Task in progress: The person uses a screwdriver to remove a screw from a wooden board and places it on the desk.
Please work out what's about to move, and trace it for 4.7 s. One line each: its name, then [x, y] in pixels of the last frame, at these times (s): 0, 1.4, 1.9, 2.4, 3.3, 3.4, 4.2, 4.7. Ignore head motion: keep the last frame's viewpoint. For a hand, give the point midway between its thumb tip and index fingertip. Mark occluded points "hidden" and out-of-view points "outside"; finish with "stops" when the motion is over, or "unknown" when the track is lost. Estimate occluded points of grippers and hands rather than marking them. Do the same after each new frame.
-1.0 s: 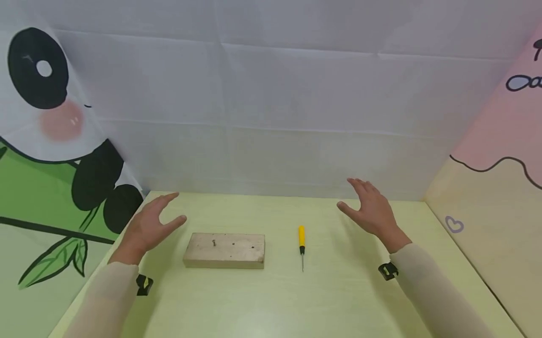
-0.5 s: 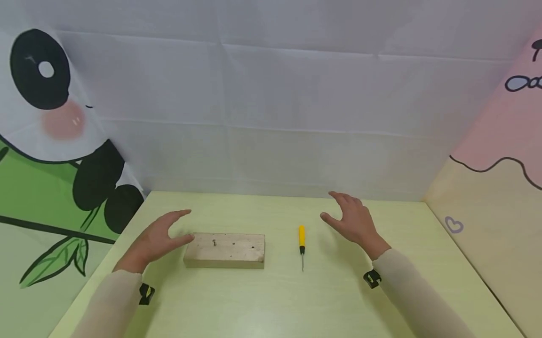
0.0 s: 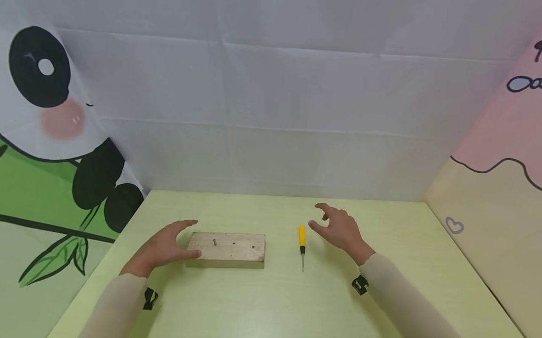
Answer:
yellow-handled screwdriver: [302, 244] [302, 243] [303, 242] [301, 238] [272, 214] [268, 212] [234, 211] [217, 215]
right hand: [305, 214] [291, 230] [292, 230] [287, 224] [260, 203] [257, 201] [224, 201] [208, 205]

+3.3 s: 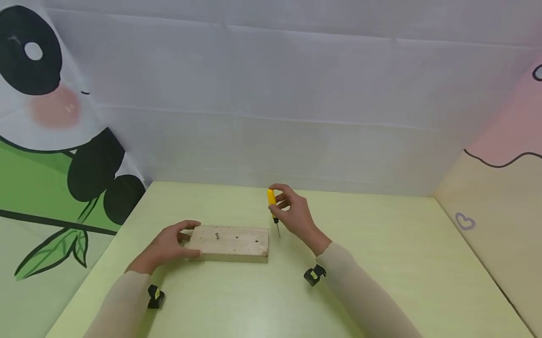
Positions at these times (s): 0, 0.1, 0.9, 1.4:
yellow-handled screwdriver: [274, 209] [271, 207] [234, 206] [216, 211]
right hand: [262, 197] [260, 195] [224, 195] [208, 200]

